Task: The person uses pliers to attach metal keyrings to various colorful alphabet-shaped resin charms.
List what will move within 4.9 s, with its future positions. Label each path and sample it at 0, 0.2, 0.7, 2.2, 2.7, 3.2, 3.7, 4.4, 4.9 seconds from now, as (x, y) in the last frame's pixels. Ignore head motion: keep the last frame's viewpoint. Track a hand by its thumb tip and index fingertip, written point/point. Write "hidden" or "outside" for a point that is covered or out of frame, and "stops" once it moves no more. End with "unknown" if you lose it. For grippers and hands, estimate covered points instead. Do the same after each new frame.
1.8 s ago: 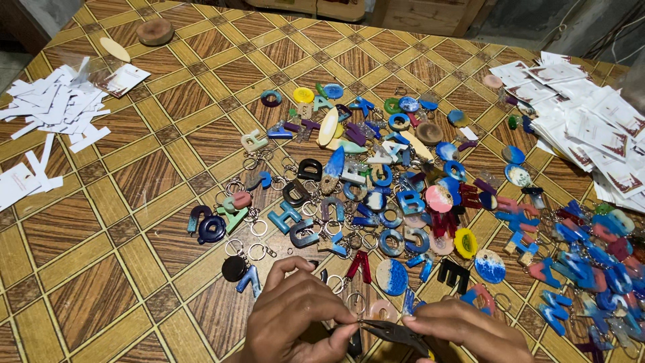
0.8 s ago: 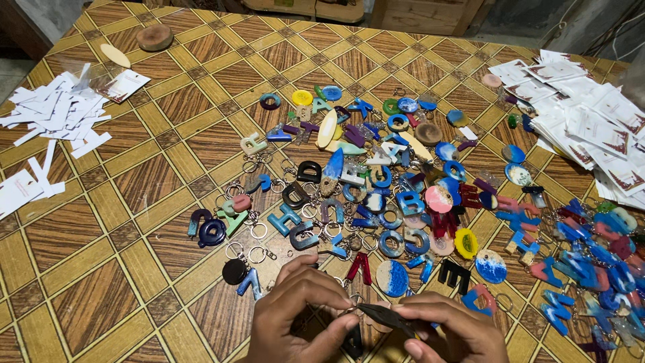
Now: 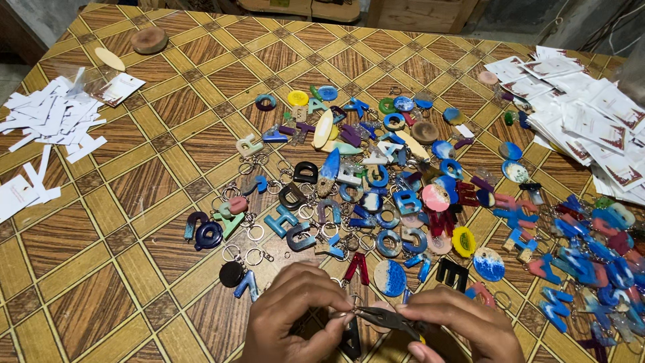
right hand: (404, 338)/(397, 314) (407, 336)/(398, 312) (400, 339)/(389, 314) (423, 336)/(397, 324) (399, 339)/(391, 309) (397, 336)/(393, 309) (388, 331)/(385, 321) (391, 328)/(388, 312) (387, 333)/(388, 314)

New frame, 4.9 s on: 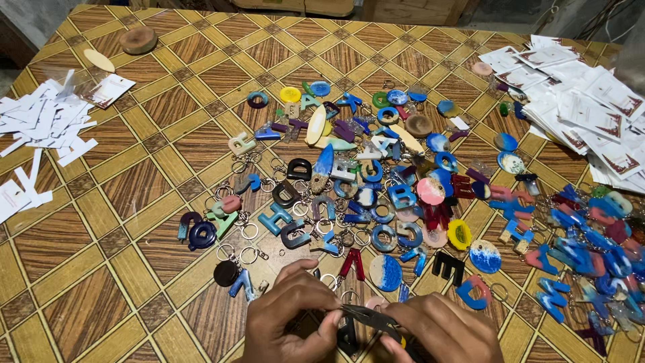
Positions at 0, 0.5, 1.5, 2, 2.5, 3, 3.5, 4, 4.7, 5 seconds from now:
black needle-nose pliers with yellow-trimmed handles: (380, 322) (379, 329) (375, 301) (373, 303) (376, 299) (379, 305) (374, 303) (371, 305) (387, 298) (384, 308)
metal keyring with short chain: (339, 309) (339, 319) (334, 286) (333, 289) (338, 288) (340, 299) (337, 296) (336, 291) (341, 297) (344, 300)
left hand: (338, 307)/(335, 307) (349, 321)/(339, 319) (337, 296)/(330, 296) (335, 293)/(329, 294) (337, 290)/(340, 284) (341, 302)/(337, 299) (337, 298)/(335, 299) (336, 295)/(332, 293) (340, 292)/(340, 292) (344, 297)/(343, 296)
right hand: (380, 330)/(382, 311) (372, 329)/(380, 313) (373, 307)/(386, 295) (377, 311)/(385, 297) (378, 316)/(379, 296) (386, 314)/(388, 297) (371, 312)/(385, 294) (369, 323)/(361, 321) (389, 323)/(380, 312) (388, 328)/(376, 315)

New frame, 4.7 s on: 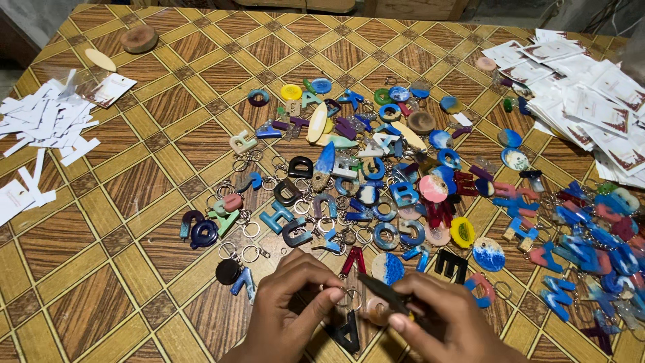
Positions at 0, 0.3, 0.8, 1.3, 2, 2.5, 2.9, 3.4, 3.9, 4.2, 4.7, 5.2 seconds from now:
black needle-nose pliers with yellow-trimmed handles: (389, 295) (386, 306) (383, 304) (371, 303) (369, 297) (376, 290) (383, 296) (389, 293) (389, 298) (384, 295) (388, 293) (390, 291)
left hand: (341, 289)/(342, 289) (346, 294)/(345, 293) (343, 292)/(341, 295) (334, 288)/(329, 293) (334, 287)/(327, 296) (337, 284)/(331, 289) (339, 286)/(338, 290) (339, 283)/(339, 280) (338, 281)/(340, 279) (340, 282)/(343, 281) (339, 284)/(345, 284) (348, 297)/(340, 287)
right hand: (391, 320)/(382, 310) (390, 326)/(378, 312) (383, 320)/(378, 302) (369, 316)/(373, 300) (374, 308)/(376, 291) (379, 303)/(381, 284) (381, 311)/(378, 300) (392, 305)/(388, 287) (393, 309)/(389, 292) (399, 298)/(402, 287) (397, 299)/(401, 284) (392, 306)/(387, 288)

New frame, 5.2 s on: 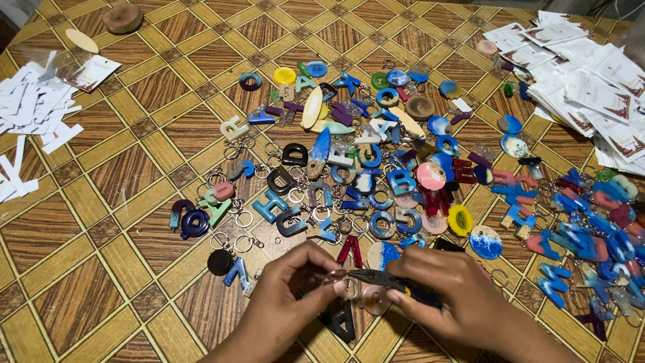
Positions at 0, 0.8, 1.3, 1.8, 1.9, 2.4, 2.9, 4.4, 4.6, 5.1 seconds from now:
black needle-nose pliers with yellow-trimmed handles: (387, 280) (384, 288) (384, 295) (375, 286) (375, 284) stops
metal keyring with short chain: (338, 276) (340, 278) (341, 281) (331, 268) (331, 266) (330, 264) (330, 263) (333, 269) (334, 271) (334, 263)
left hand: (343, 287)/(336, 276) (342, 283)/(342, 276) (345, 286)/(341, 280) (338, 277)/(337, 271) (338, 273)/(336, 270) (338, 272)/(335, 270) (340, 272)/(335, 266) (341, 279)/(339, 277) (343, 280)/(340, 280) (340, 271)/(338, 271)
right hand: (389, 295)/(384, 277) (386, 303)/(377, 301) (394, 310)/(378, 314) (376, 303)/(365, 296) (377, 302)/(367, 294) (379, 299)/(365, 290) (376, 297)/(380, 277) (383, 296)/(372, 290) stops

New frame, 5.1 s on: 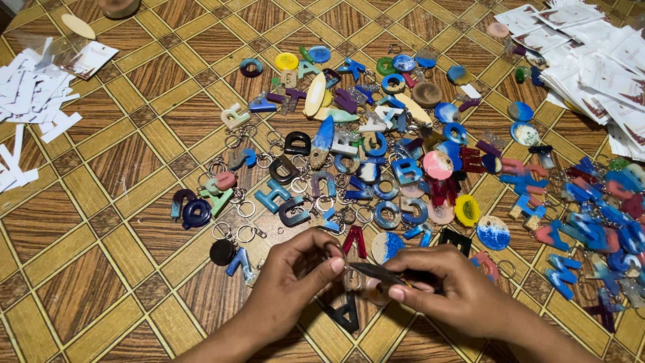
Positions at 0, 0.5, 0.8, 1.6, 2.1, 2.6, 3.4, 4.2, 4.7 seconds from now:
black needle-nose pliers with yellow-trimmed handles: (383, 274) (386, 270) (388, 271) (391, 269) (390, 274) (386, 272) (377, 271) (383, 258) (385, 254)
metal keyring with short chain: (336, 253) (297, 226) (266, 223) stops
metal keyring with short chain: hidden (288, 301) (288, 301) (323, 303) (326, 270) (326, 255) (327, 253) (333, 258) (336, 258)
left hand: (342, 261)/(341, 261) (295, 230)/(295, 228) (274, 228)/(266, 214) (325, 307)/(324, 303) (335, 279)/(326, 271) (329, 256)/(318, 252) (330, 255)/(316, 250) (339, 268)/(328, 268) (341, 272)/(330, 269)
right hand: (387, 290)/(374, 285) (388, 287)/(380, 267) (388, 287)/(379, 271) (394, 285)/(385, 272) (395, 290)/(382, 276) (387, 286)/(376, 276) (376, 284)/(365, 284) (382, 272)/(372, 269) (385, 270)/(379, 253)

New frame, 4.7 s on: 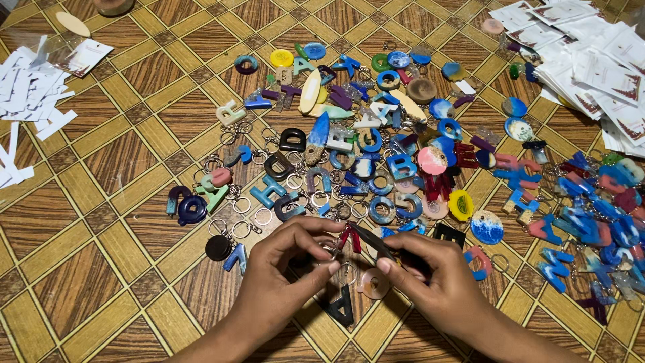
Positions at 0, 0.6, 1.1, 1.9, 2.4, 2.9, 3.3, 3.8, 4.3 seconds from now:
black needle-nose pliers with yellow-trimmed handles: (380, 247) (373, 255) (368, 264) (368, 267) (370, 274) (374, 280) (372, 280) (369, 267) (379, 257)
metal keyring with short chain: (330, 250) (334, 245) (328, 248) (327, 254) (329, 260) (331, 268) (330, 266) (332, 252) (331, 253)
left hand: (335, 264)/(324, 261) (330, 250)/(335, 243) (330, 251)/(329, 245) (327, 252)/(326, 249) (333, 263)/(329, 259) (332, 268)/(334, 266) (332, 266)/(333, 266) (334, 258)/(334, 250) (333, 256)/(330, 252)
right hand: (380, 263)/(374, 247) (372, 271)/(368, 253) (365, 278)/(359, 259) (366, 287)/(364, 264) (369, 291)/(371, 270) (374, 294)/(382, 273) (374, 297)/(378, 278) (369, 289)/(365, 272) (377, 278)/(369, 271)

